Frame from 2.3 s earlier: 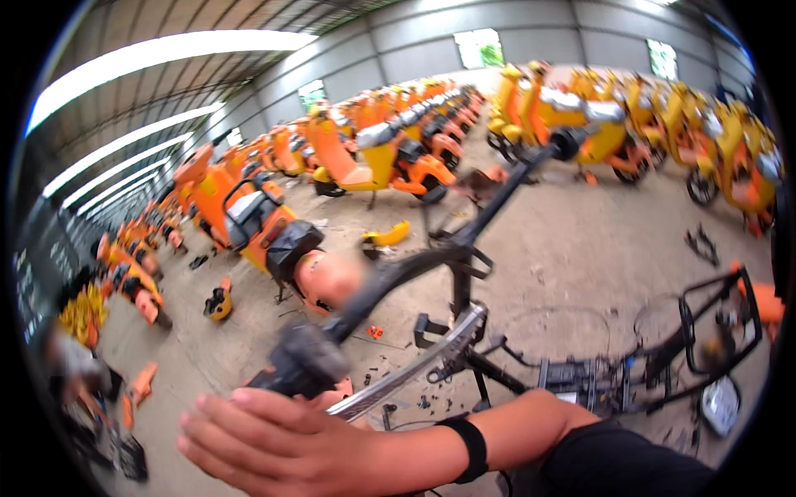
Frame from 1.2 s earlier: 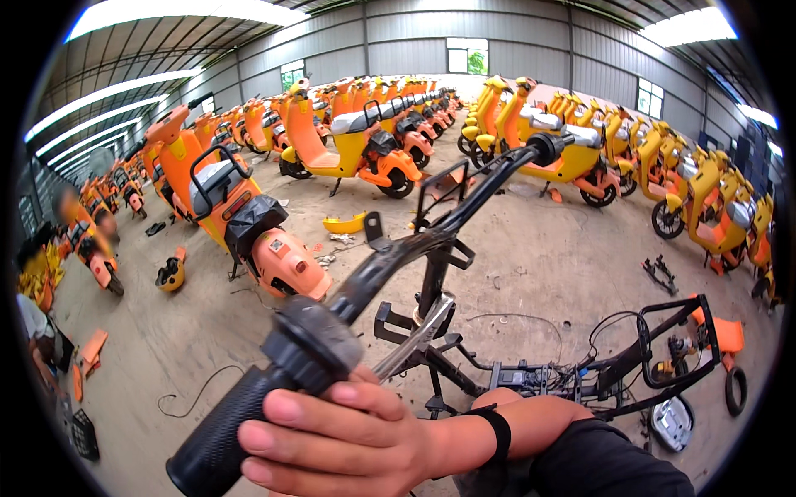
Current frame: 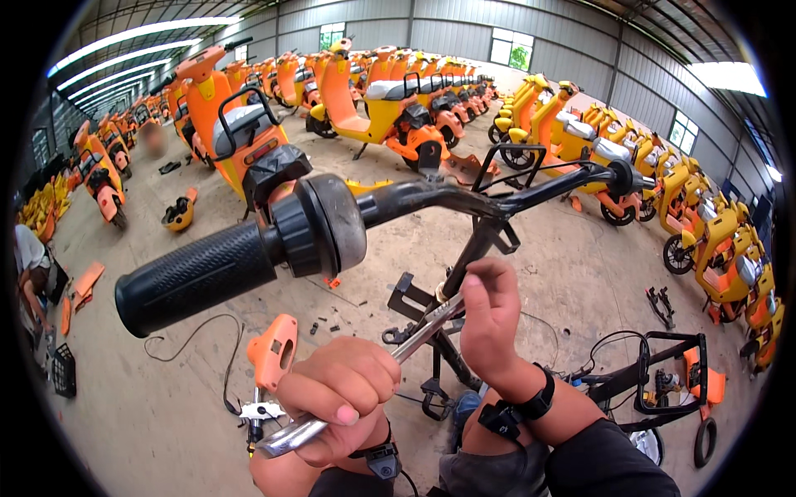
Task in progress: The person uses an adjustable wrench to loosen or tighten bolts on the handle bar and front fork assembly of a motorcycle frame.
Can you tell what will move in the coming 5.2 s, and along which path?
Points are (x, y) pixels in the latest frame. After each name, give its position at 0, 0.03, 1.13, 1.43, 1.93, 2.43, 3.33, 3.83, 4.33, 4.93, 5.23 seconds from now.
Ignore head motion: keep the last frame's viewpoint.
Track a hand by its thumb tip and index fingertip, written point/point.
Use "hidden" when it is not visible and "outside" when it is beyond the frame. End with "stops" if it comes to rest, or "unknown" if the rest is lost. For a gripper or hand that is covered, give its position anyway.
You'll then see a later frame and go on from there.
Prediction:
silver adjustable wrench: (392, 360) (391, 357) (452, 373) (412, 360) (436, 360) (425, 359) (404, 376) (419, 379) (415, 378) (406, 374) (399, 375)
left hand: (312, 461)/(346, 410) (310, 461)/(345, 410) outside/(432, 479) (317, 493)/(340, 453) outside/(382, 455) (351, 485)/(364, 454) (391, 470)/(408, 431) (477, 339)/(464, 336) (466, 327)/(461, 336) (461, 328)/(457, 336) (457, 324)/(455, 338)
right hand: (473, 281)/(474, 269) (469, 281)/(469, 271) (511, 252)/(514, 226) (492, 263)/(499, 237) (497, 256)/(500, 233) (496, 257)/(498, 235) (567, 136)/(573, 158) (571, 136)/(578, 155) (568, 136)/(579, 154) (563, 137)/(575, 155) (564, 138)/(573, 156)

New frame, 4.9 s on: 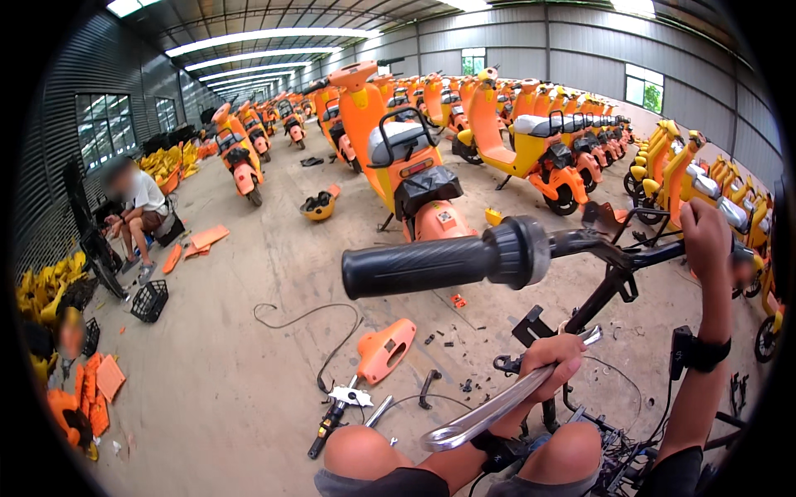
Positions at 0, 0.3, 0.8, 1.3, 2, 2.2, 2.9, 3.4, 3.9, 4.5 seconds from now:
silver adjustable wrench: (516, 391) (511, 390) (513, 388) (504, 360) (529, 396) (505, 392) (491, 347) (484, 345) (495, 354) (495, 346)
black handlebar with stem: (619, 258) (618, 259) (613, 261) (613, 260) (602, 260) (608, 260) (610, 258) (609, 260) (612, 259) (606, 256)
left hand: (574, 362)/(568, 369) (572, 358)/(565, 370) (566, 365)/(563, 373) (556, 342)/(553, 361) (549, 393)/(539, 398) (512, 383)/(514, 395) (469, 334)/(478, 361) (465, 328)/(478, 353) (462, 340)/(487, 353) (466, 328)/(484, 339)
right hand: (686, 204)/(694, 223) (686, 206)/(692, 224) (689, 204)/(694, 214) (688, 203)/(692, 214) (680, 203)/(681, 221) (683, 205)/(682, 225) (679, 212)/(677, 227) (682, 208)/(680, 225) (682, 214)/(680, 226) (679, 211)/(670, 220)

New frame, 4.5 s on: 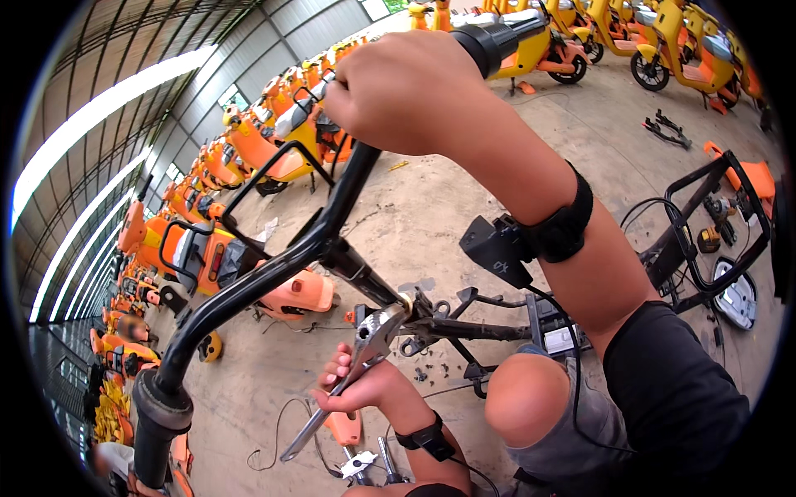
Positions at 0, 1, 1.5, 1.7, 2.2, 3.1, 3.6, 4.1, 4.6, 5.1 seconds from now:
silver adjustable wrench: (348, 379) (327, 380) (334, 377) (329, 378) (333, 384) (355, 380) (362, 375) (345, 400) (346, 419) (359, 448)
black handlebar with stem: (317, 244) (303, 245) (335, 235) (333, 236) (335, 237) (328, 237) (313, 248) (319, 241) (349, 225) (336, 228)
left hand: (309, 391)/(333, 384) (297, 384)/(326, 392) (294, 382)/(321, 396) (288, 385)/(319, 399) (262, 437)/(287, 435) (270, 475)/(311, 463) (283, 475)/(318, 459) (290, 476)/(318, 455) (326, 484)/(355, 457) outside
right hand: (360, 99)/(368, 115) (362, 103)/(351, 98) (376, 113)/(366, 107) (368, 119)/(365, 113) (382, 105)/(393, 103) (374, 98)/(387, 104) (362, 112)/(352, 113) (340, 96)/(372, 103) (351, 79)/(386, 89) (348, 78)/(377, 86)

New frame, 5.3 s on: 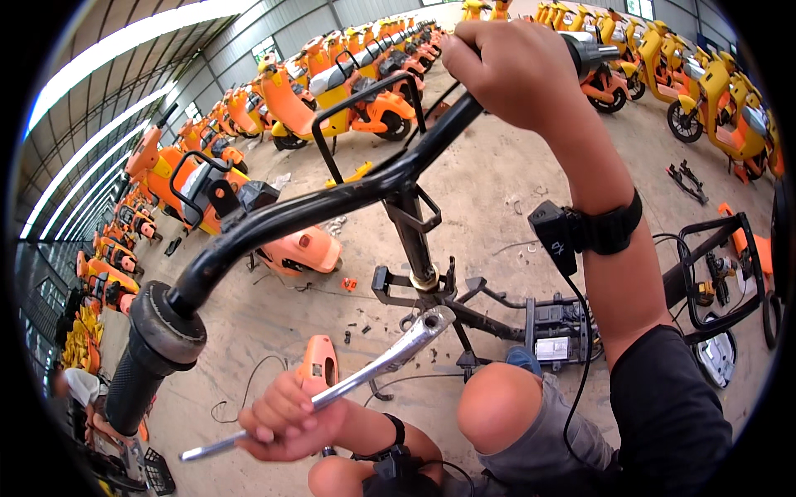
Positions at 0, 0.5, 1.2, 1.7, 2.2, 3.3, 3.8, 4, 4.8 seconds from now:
silver adjustable wrench: (336, 390) (329, 332) (338, 340) (344, 359) (311, 376) (347, 392) (311, 392) (282, 379) (275, 437)
black handlebar with stem: (396, 180) (370, 183) (376, 186) (469, 163) (469, 147) (415, 183) (436, 166) (428, 160) (396, 183)
left hand: (240, 441)/(269, 436) (249, 366)/(265, 360) (258, 385)/(279, 370) (275, 408)/(301, 386) (287, 393)/(322, 388) (382, 358)/(392, 353) (229, 426)/(259, 422) (229, 403)/(254, 399) (236, 486)/(268, 457)
right hand: (462, 46)/(474, 65) (459, 43)/(471, 66) (457, 57)/(462, 64) (454, 47)/(477, 64) (492, 31)/(510, 40) (456, 48)/(483, 68) (464, 36)/(491, 60) (454, 43)/(475, 58) (377, 130)/(454, 100)

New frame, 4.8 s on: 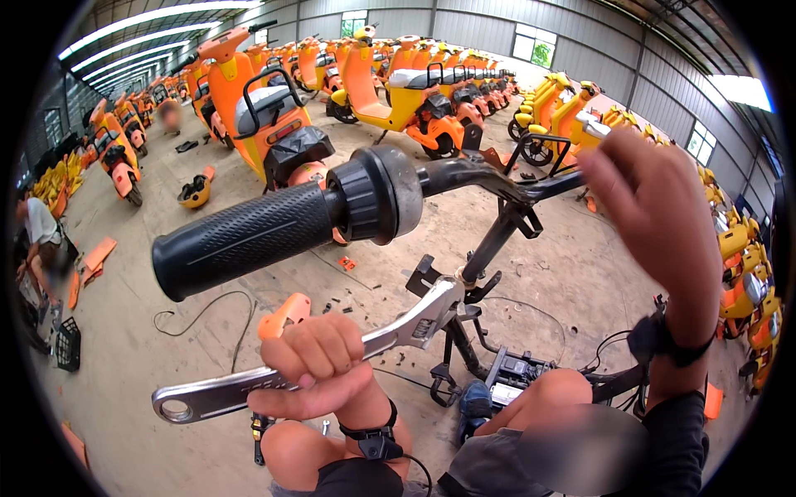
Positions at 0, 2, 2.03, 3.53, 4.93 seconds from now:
silver adjustable wrench: (330, 358) (389, 368) (389, 367) (371, 352) (392, 330)
left hand: (248, 404)/(302, 379) (372, 415)/(363, 433) (373, 413)/(364, 431) (354, 393)/(344, 412) (363, 368)/(345, 379)
right hand: (579, 170)/(607, 178) (444, 321)/(408, 309) (451, 319)/(412, 305) (425, 322)/(385, 315) (450, 318)/(405, 303)

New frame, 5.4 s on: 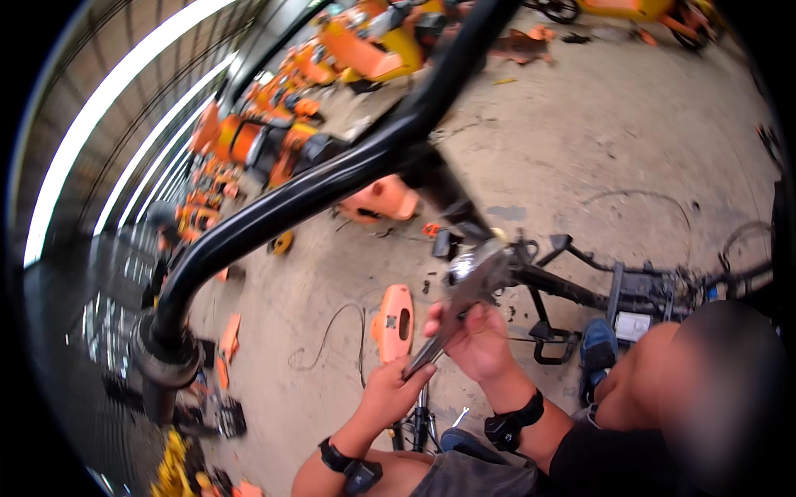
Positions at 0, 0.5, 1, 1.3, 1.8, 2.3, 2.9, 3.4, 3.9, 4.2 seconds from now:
silver adjustable wrench: (445, 326) (464, 309) (459, 309) (457, 316) (442, 321) (444, 319) (423, 322) (418, 320) (421, 324) (429, 325)
left hand: (428, 365)/(419, 373) (440, 352)/(432, 357) (439, 350)/(433, 355) (441, 351)/(432, 358) (427, 356)/(414, 363) (431, 357)/(423, 365) (416, 354)/(408, 369) (410, 353)/(401, 369) (410, 363)/(401, 378) (422, 368)/(412, 380)
right hand: (487, 311)/(447, 300) (506, 289)/(462, 284) (495, 296)/(467, 279) (497, 300)/(456, 290) (483, 308)/(444, 300) (480, 307)/(445, 297) (460, 313)/(422, 300) (467, 307)/(416, 302) (471, 308)/(418, 302) (476, 306)/(425, 307)

